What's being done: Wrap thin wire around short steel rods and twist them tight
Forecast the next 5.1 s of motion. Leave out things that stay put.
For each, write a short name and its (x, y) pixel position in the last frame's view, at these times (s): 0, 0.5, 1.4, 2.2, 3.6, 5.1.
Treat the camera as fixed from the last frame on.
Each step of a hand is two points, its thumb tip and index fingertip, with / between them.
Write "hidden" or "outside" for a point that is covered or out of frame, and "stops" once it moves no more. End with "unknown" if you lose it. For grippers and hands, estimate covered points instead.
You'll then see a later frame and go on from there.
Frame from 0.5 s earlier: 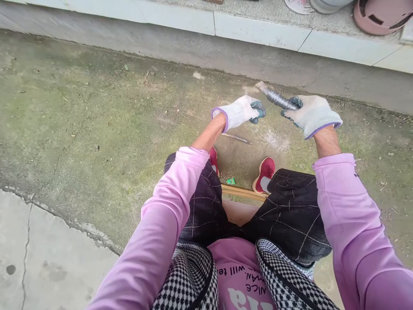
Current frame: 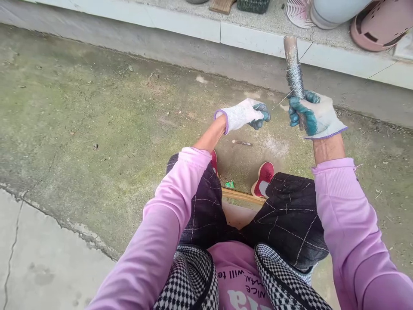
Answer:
rod with thick wire coil: (295, 79) (311, 74) (307, 76) (310, 74) (285, 118) (284, 95)
left hand: (265, 120)/(269, 118) (273, 111)/(270, 115) (280, 110)/(274, 111) (279, 99)/(277, 105) unknown
right hand: (279, 101)/(290, 98) (292, 97)/(299, 94) (288, 99)/(295, 95) (290, 97)/(298, 94) (283, 142)/(288, 132) (277, 117)/(286, 112)

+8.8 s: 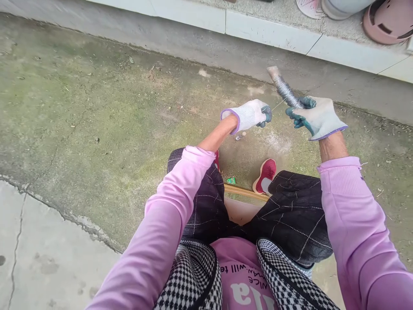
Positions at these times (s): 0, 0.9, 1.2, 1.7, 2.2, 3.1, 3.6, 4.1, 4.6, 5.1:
rod with thick wire coil: (286, 93) (282, 113) (293, 87) (268, 139) (285, 96) (275, 130) (276, 126) (290, 89) (274, 134) (292, 91)
left hand: (262, 122)/(270, 124) (261, 123)/(268, 126) (262, 122)/(270, 125) (256, 123)/(260, 126) (260, 120)/(267, 124) (258, 125)/(261, 128) (257, 122)/(262, 121) (266, 124)/(272, 126) (261, 128)/(261, 133) (265, 126)/(268, 126)
right hand: (282, 114)/(290, 109) (287, 125)/(291, 123) (284, 111)/(291, 104) (276, 150)/(279, 145) (285, 115)/(289, 112) (280, 138)/(284, 138) (284, 136)/(289, 134) (277, 114)/(287, 109) (279, 141)/(284, 138) (278, 113)/(289, 109)

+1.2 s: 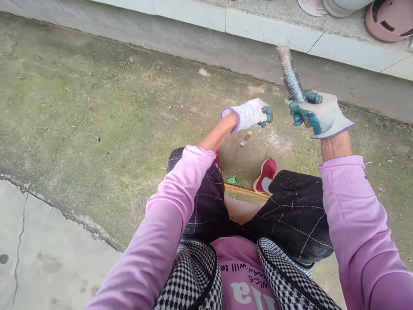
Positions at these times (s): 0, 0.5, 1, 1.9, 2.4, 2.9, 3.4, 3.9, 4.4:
rod with thick wire coil: (294, 85) (269, 139) (286, 95) (275, 129) (276, 125) (291, 88) (275, 133) (293, 90) (271, 139)
left hand: (263, 121)/(271, 124) (256, 122)/(260, 125) (261, 119)/(268, 123) (259, 124)/(261, 127) (257, 121)/(263, 120) (267, 123)/(273, 125) (261, 128)/(262, 132) (265, 125)/(268, 125) (259, 127)/(260, 133)
right hand: (285, 110)/(292, 103) (276, 149)/(279, 144) (285, 114)/(289, 111) (281, 137)/(285, 137) (285, 135)/(289, 133) (277, 113)/(288, 108) (279, 140)/(285, 137) (279, 112)/(290, 107) (280, 147)/(282, 144)

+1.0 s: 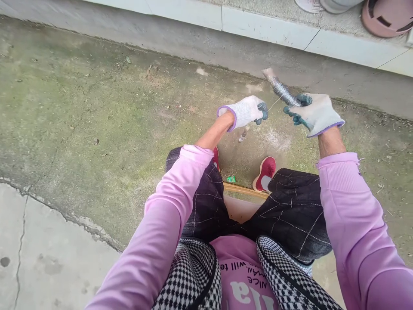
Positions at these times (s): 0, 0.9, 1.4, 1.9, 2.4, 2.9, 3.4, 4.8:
rod with thick wire coil: (284, 93) (274, 127) (275, 123) (288, 86) (273, 131) (290, 88) (270, 137) (272, 130)
left hand: (259, 117)/(266, 121) (257, 123)/(260, 126) (255, 120)/(261, 119) (265, 121)/(271, 123) (259, 126)/(260, 130) (264, 124)/(267, 124) (257, 125)/(258, 131) (258, 123)/(256, 126)
right hand: (283, 112)/(287, 109) (279, 135)/(283, 135) (284, 133)/(288, 131) (275, 111)/(286, 106) (278, 138)/(284, 135) (276, 110)/(287, 105) (278, 145)/(281, 142) (282, 138)/(285, 136)

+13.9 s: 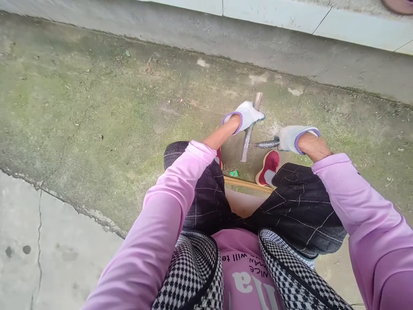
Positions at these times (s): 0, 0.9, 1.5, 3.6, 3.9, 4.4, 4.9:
rod with thick wire coil: hidden (378, 32) (272, 139) (265, 141) (265, 144) (240, 137) (240, 137)
rod with thin wire wrap: (251, 127) (247, 111) (234, 93) (245, 115) (247, 110) (260, 97) (276, 81)
left hand: (266, 116)/(258, 117) (260, 96)/(259, 98) (251, 88)/(243, 88) (263, 87)/(255, 93) (253, 81)/(249, 92) unknown

